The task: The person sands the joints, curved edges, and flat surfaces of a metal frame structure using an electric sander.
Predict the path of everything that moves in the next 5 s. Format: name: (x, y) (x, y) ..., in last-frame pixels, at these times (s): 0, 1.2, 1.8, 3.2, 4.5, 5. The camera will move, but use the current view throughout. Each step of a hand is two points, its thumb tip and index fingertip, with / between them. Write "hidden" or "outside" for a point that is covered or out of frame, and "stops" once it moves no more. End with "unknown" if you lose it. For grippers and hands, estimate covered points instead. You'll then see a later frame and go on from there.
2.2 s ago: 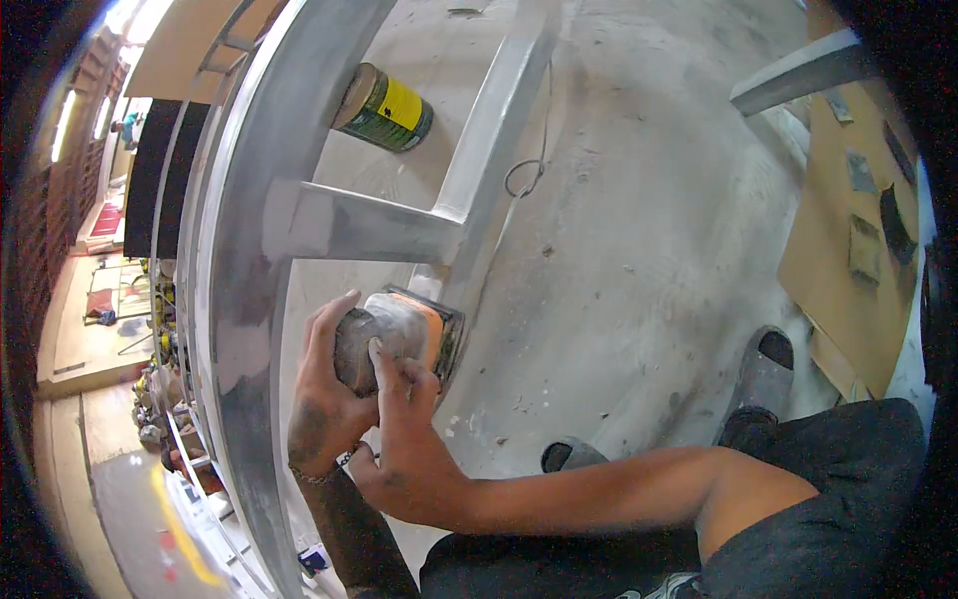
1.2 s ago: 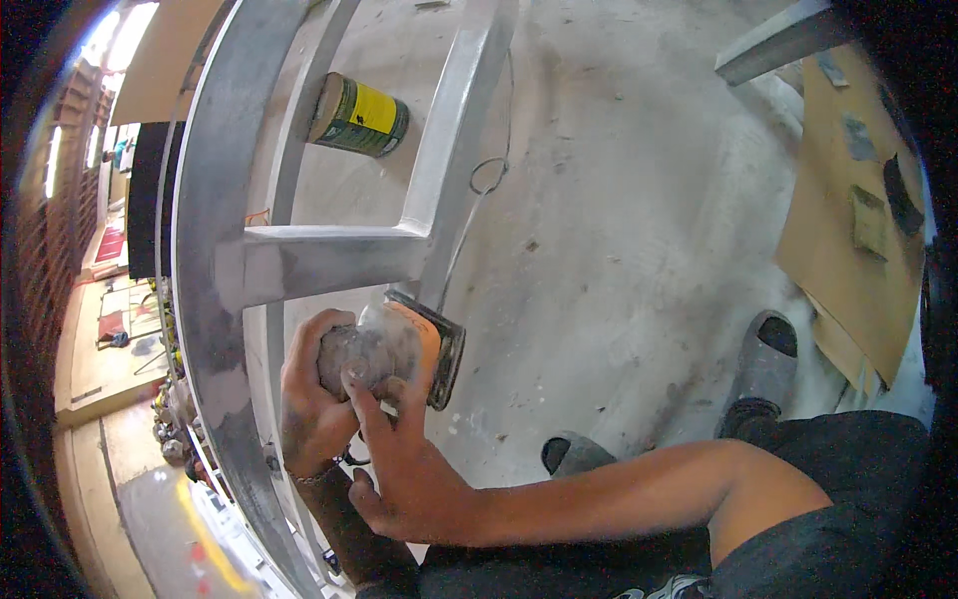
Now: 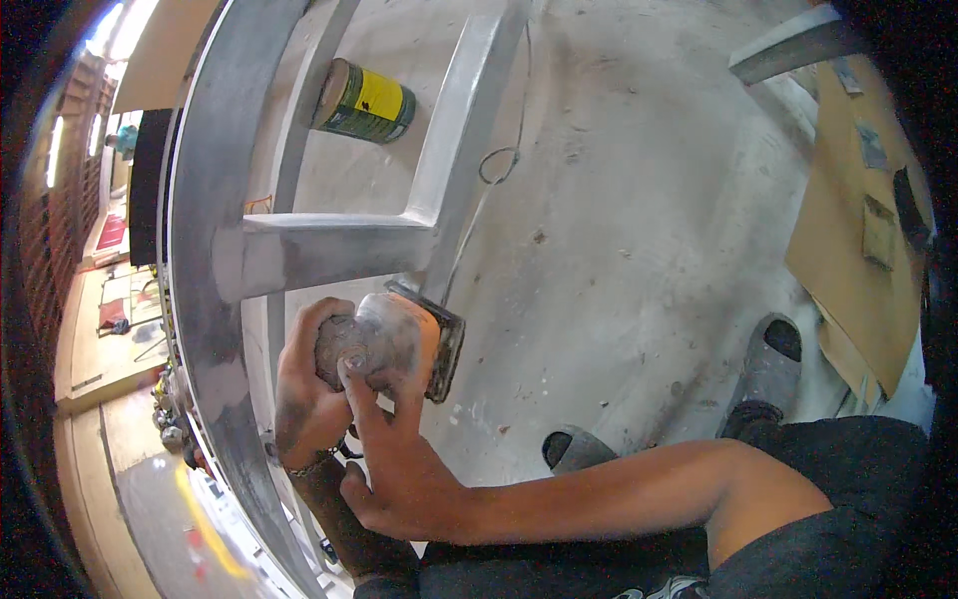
gray and orange electric palm sander: (386, 343) (406, 351) (405, 356) (396, 339) (394, 337) (400, 351)
left hand: (379, 367)/(349, 309) (398, 388)/(365, 319) (393, 391)/(362, 319) (382, 372)/(358, 310) (384, 371)/(356, 308) (389, 382)/(359, 318)
right hand: (355, 469)/(361, 362) (365, 484)/(377, 379) (362, 490)/(373, 384) (363, 470)/(370, 367) (357, 476)/(369, 363) (365, 481)/(376, 376)

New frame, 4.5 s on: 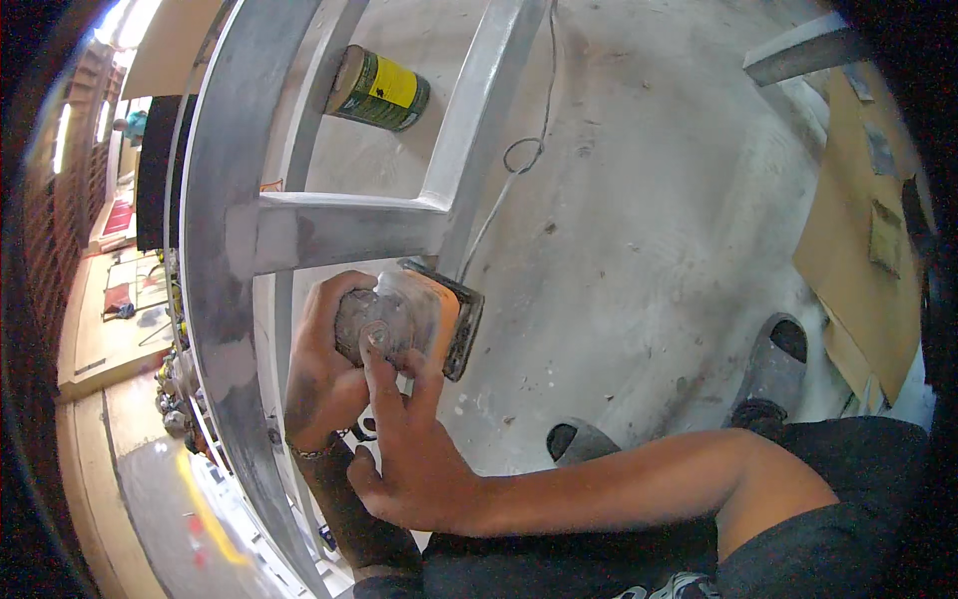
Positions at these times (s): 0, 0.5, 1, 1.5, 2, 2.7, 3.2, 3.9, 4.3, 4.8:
gray and orange electric palm sander: (406, 320) (411, 335) (403, 325) (398, 311) (413, 331) (406, 315) (394, 360) (397, 317) (397, 357) (391, 328)
left hand: (393, 355)/(368, 291) (398, 366)/(371, 301) (394, 356)/(367, 291) (397, 340)/(363, 277) (401, 361)/(372, 296) (401, 348)/(363, 279) (393, 391)/(357, 342) (392, 348)/(362, 289) (398, 385)/(358, 334) (395, 356)/(356, 301)
right hand: (363, 460)/(380, 346) (371, 465)/(385, 360) (364, 457)/(380, 346) (359, 443)/(378, 334) (374, 464)/(388, 358) (371, 447)/(385, 340) (378, 489)/(372, 386) (364, 450)/(378, 333) (382, 482)/(377, 375) (365, 452)/(373, 340)

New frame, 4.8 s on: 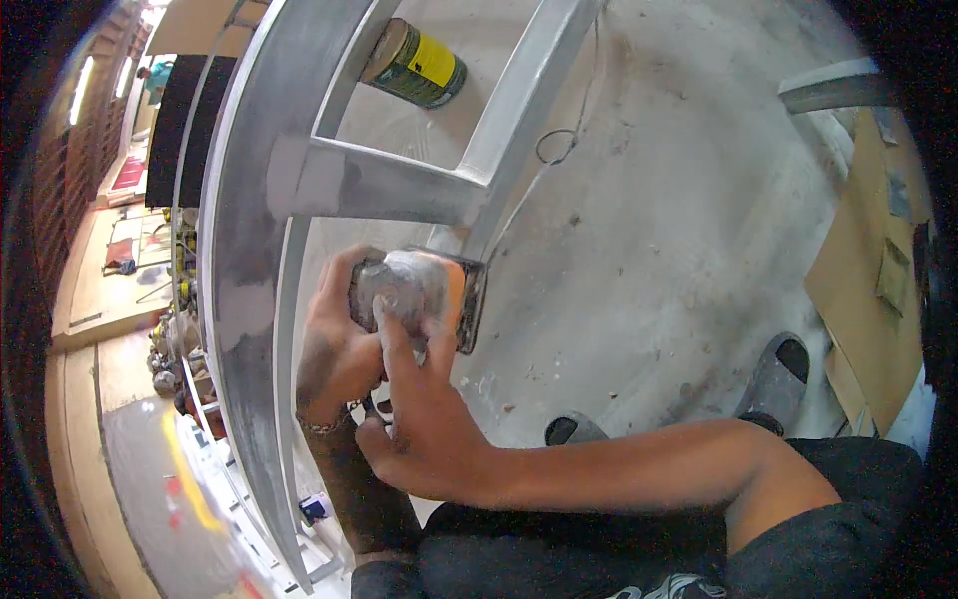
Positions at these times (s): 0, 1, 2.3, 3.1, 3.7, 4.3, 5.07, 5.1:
gray and orange electric palm sander: (415, 295) (423, 324) (410, 331) (394, 331) (657, 138) (520, 52) (429, 110) (426, 108)
left hand: (414, 325)/(380, 264) (419, 352)/(386, 290) (411, 347)/(367, 292) (384, 352)/(366, 310) (414, 391)/(406, 360) (423, 355)/(409, 327) (262, 351)/(200, 310) (265, 347)/(200, 305)
right hand: (373, 421)/(396, 304) (382, 458)/(401, 341) (386, 448)/(398, 338) (419, 385)/(382, 288) (697, 182)/(642, 27) (550, 53)/outside (425, 137)/(410, 72) (421, 136)/(408, 70)

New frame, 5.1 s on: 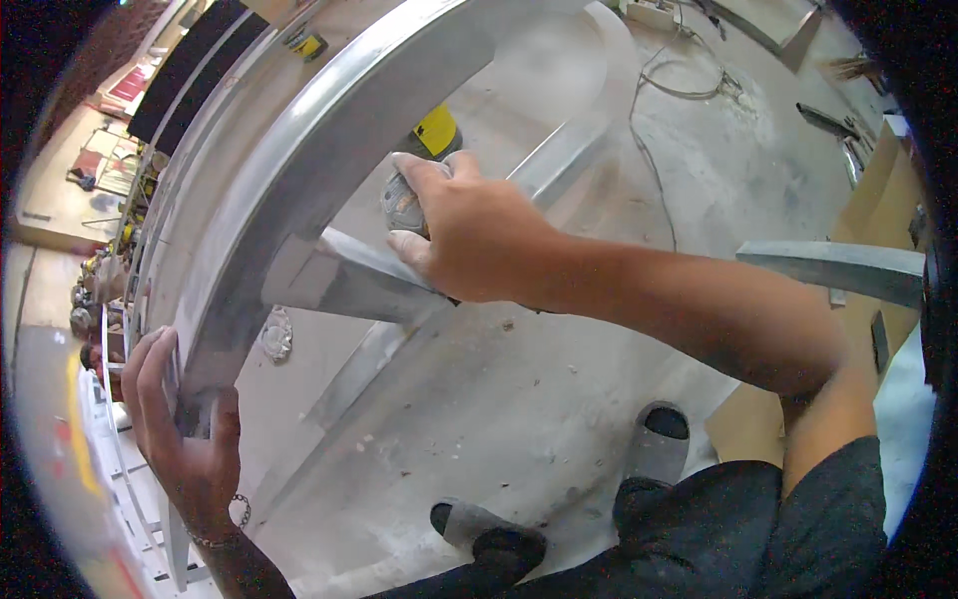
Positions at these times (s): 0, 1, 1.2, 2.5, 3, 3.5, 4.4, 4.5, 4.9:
gray and orange electric palm sander: (419, 210) (415, 215) (422, 219) (463, 244) (461, 242) (436, 222) (440, 233) (441, 230) (429, 229)
left hand: (216, 389)/(165, 331) (247, 333)/(175, 276) (249, 332)/(178, 273) (281, 329)/(187, 269) (268, 320)/(180, 267) (242, 337)/(179, 276) (233, 333)/(175, 275) stops
right hand: (406, 239)/(417, 162) (409, 238)/(411, 166) (410, 240)/(416, 168) (427, 210)/(442, 171) (429, 214)/(438, 174) (431, 234)/(412, 185) (437, 268)/(399, 222) (439, 270)/(400, 224) (425, 263)/(398, 219)

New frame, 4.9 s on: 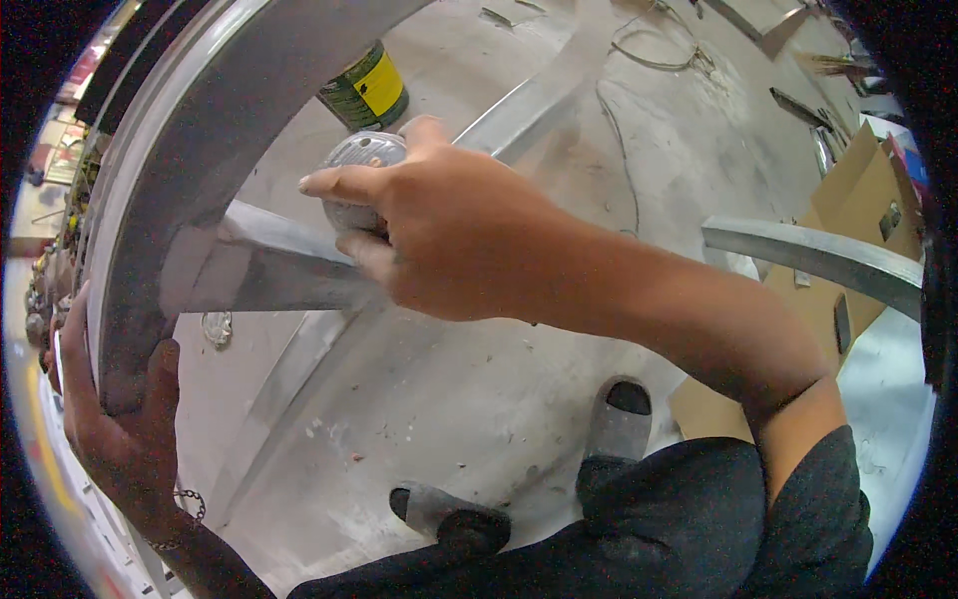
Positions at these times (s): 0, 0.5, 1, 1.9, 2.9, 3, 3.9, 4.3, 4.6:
gray and orange electric palm sander: (367, 198) (340, 172) (340, 174) (321, 161) (414, 167) (430, 171) (392, 232) (388, 232) (394, 238)
right hand: (362, 240)/(331, 187) (344, 217)/(317, 171) (347, 216)/(313, 178) (320, 194)/(297, 154) (453, 167)/(370, 93) (478, 157)/(379, 93) (415, 194)/(333, 188) (408, 199)/(339, 183) (412, 195)/(345, 183)

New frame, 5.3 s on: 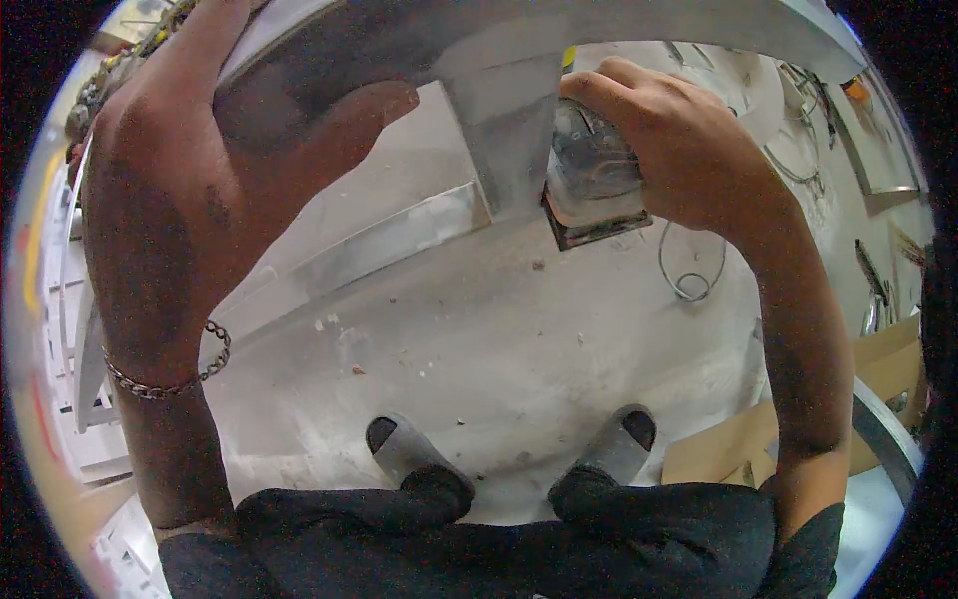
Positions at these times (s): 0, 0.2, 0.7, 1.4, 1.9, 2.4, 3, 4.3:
gray and orange electric palm sander: (593, 172) (595, 173) (596, 174) (595, 187) (590, 193) (572, 164) (575, 179) (583, 179)
left hand: (338, 100)/outside (337, 99)/outside (336, 94)/outside (312, 95)/outside (318, 99)/outside (317, 88)/outside (298, 87)/outside (308, 87)/outside
right hand: (619, 146)/(580, 96) (624, 139)/(577, 94) (638, 144)/(572, 94) (638, 162)/(583, 114) (626, 156)/(584, 124) (587, 123)/(558, 91) (584, 130)/(557, 102) (606, 157)/(587, 118)

